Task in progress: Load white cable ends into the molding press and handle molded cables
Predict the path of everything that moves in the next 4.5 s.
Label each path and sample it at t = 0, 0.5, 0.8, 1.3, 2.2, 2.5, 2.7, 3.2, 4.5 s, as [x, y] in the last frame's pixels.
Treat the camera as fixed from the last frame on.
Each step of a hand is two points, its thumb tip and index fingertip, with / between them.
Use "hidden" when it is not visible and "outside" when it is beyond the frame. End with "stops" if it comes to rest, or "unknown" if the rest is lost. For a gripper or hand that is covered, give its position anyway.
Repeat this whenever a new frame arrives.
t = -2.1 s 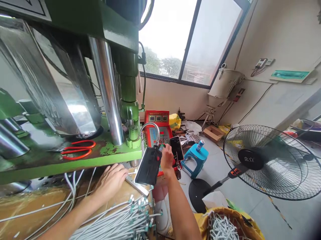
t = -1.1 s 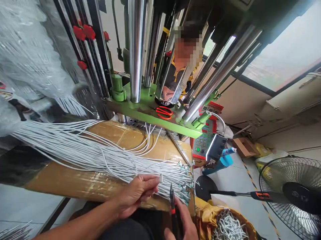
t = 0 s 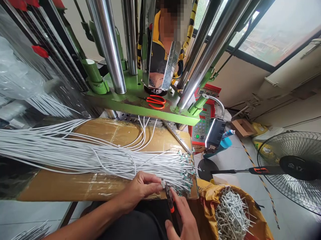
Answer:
black and orange cutters: [171, 203] [169, 209] [168, 204] [166, 201] [168, 200] [168, 199] [168, 202] [168, 200] [164, 198]
short white cable piece: [163, 183] [161, 191] [160, 187] [161, 175] [163, 172] [162, 170] [162, 168] [163, 165] [156, 161]
left hand: [164, 186]/[162, 193] [162, 193]/[162, 195] [160, 186]/[160, 189] [160, 184]/[154, 182] [164, 184]/[164, 186] [162, 181]/[165, 182] [161, 182]/[166, 183] [161, 181]/[164, 182] [159, 163]/[157, 174]
right hand: [170, 219]/[170, 190] [170, 216]/[166, 196] [165, 213]/[164, 194] [168, 213]/[169, 186] [168, 216]/[164, 192] [170, 217]/[166, 189] [169, 219]/[165, 189] [169, 212]/[165, 189] [162, 212]/[159, 191]

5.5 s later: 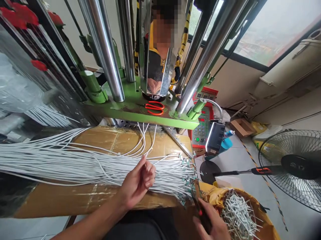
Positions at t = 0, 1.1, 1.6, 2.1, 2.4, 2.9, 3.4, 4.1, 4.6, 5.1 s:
black and orange cutters: hidden [178, 183] [174, 193] [173, 194] [185, 191] hidden hidden hidden hidden hidden
short white cable piece: [147, 155] [156, 170] [154, 166] [155, 164] [160, 160] [163, 147] [166, 150] hidden hidden hidden
white cables with bare connectors: hidden hidden hidden hidden hidden hidden hidden [153, 157] [149, 157] [143, 190]
left hand: [149, 156]/[148, 170] [168, 179]/[167, 179] [166, 176]/[166, 175] [167, 176]/[165, 175] [172, 169]/[170, 170] [152, 161]/[157, 152] [143, 170]/[153, 170] [144, 162]/[145, 163] [145, 161]/[144, 161] [140, 199]/[146, 200]

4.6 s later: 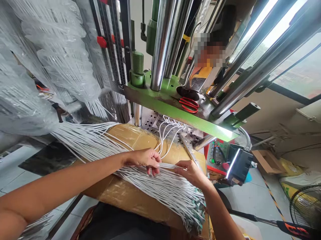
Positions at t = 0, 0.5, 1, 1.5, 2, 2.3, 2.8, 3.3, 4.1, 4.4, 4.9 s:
short white cable piece: hidden hidden hidden [172, 167] [174, 189] [173, 191] hidden hidden hidden hidden hidden
metal connector holder bar: [189, 152] [189, 152] [189, 152] [193, 153] [181, 171] [181, 174] [174, 178] [174, 176] [176, 176] stops
white cables with bare connectors: [166, 166] [154, 198] [149, 192] [147, 184] [148, 195] [149, 196] [147, 195] [151, 203] [154, 192] [151, 187] [154, 190]
left hand: [162, 169]/[160, 168] [153, 207]/[157, 210] [170, 187]/[163, 198] [167, 172]/[168, 169] [163, 198]/[169, 199] [160, 198]/[164, 199] [173, 193]/[172, 194] [165, 204]/[172, 205] [168, 191]/[175, 189] [167, 177]/[163, 182] [163, 185]/[173, 188]
right hand: [174, 169]/[173, 174] [167, 200]/[170, 201] [171, 178]/[166, 166] [200, 166]/[199, 157] [179, 184]/[183, 172] [177, 189]/[176, 189] [175, 196]/[179, 180] [175, 197]/[176, 180] [170, 197]/[173, 179] [171, 196]/[173, 179] [172, 194]/[174, 178]

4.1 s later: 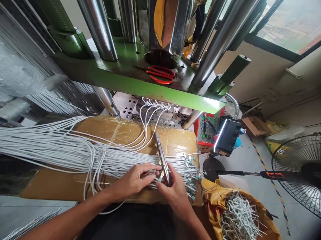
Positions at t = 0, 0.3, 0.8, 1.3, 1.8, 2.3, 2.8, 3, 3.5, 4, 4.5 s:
metal connector holder bar: [164, 160] [164, 161] [165, 159] [165, 160] [165, 159] [165, 159] [165, 159] [166, 160] [166, 160] [171, 160] [171, 160]
white cables with bare connectors: [140, 181] [137, 177] [142, 179] [142, 178] [139, 176] [139, 178] [139, 178] [139, 179] [139, 177] [137, 171] [139, 175]
left hand: [155, 177]/[163, 173] [152, 164]/[150, 169] [150, 172]/[161, 172] [154, 167]/[161, 163] [154, 162]/[160, 161] [151, 159]/[158, 160] [149, 158]/[157, 159] [148, 160]/[157, 161] [153, 153]/[158, 153] [153, 147]/[155, 145] [159, 150]/[163, 152]
right hand: [159, 182]/[162, 163] [159, 181]/[162, 163] [159, 179]/[162, 162] [160, 179]/[162, 162] [160, 178]/[162, 162] [159, 179]/[162, 162] [159, 180]/[161, 164] [160, 179]/[162, 162] [159, 179]/[162, 162] [167, 179]/[169, 162] [166, 179]/[169, 162]

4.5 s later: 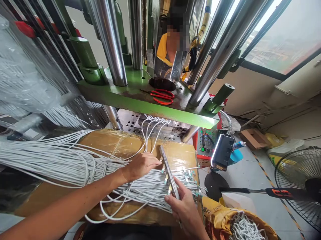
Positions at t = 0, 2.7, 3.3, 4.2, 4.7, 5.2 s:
metal connector holder bar: [170, 175] [171, 173] [171, 173] [171, 173] [171, 173] [164, 151]
metal connector holder bar: hidden [157, 124] [174, 153] [172, 157] [177, 156] [177, 156]
white cables with bare connectors: [136, 192] [151, 186] stops
white cables with molded ends: [149, 135] [140, 124] [155, 149] [155, 161] [92, 147] [91, 134]
left hand: [158, 164]/[162, 166] [140, 121]/[143, 129] [154, 147]/[153, 158] [156, 157]/[155, 170] [95, 140]/[100, 155] unknown
right hand: [165, 195]/[168, 176] [165, 124]/[166, 129] [184, 159]/[181, 167] [186, 167]/[182, 176] unknown

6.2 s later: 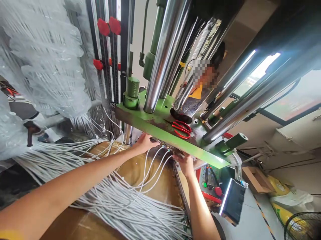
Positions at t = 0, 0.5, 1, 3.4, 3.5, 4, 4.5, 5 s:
metal connector holder bar: [181, 190] [181, 190] [181, 190] [181, 190] [181, 190] [181, 190] [183, 191] [178, 174]

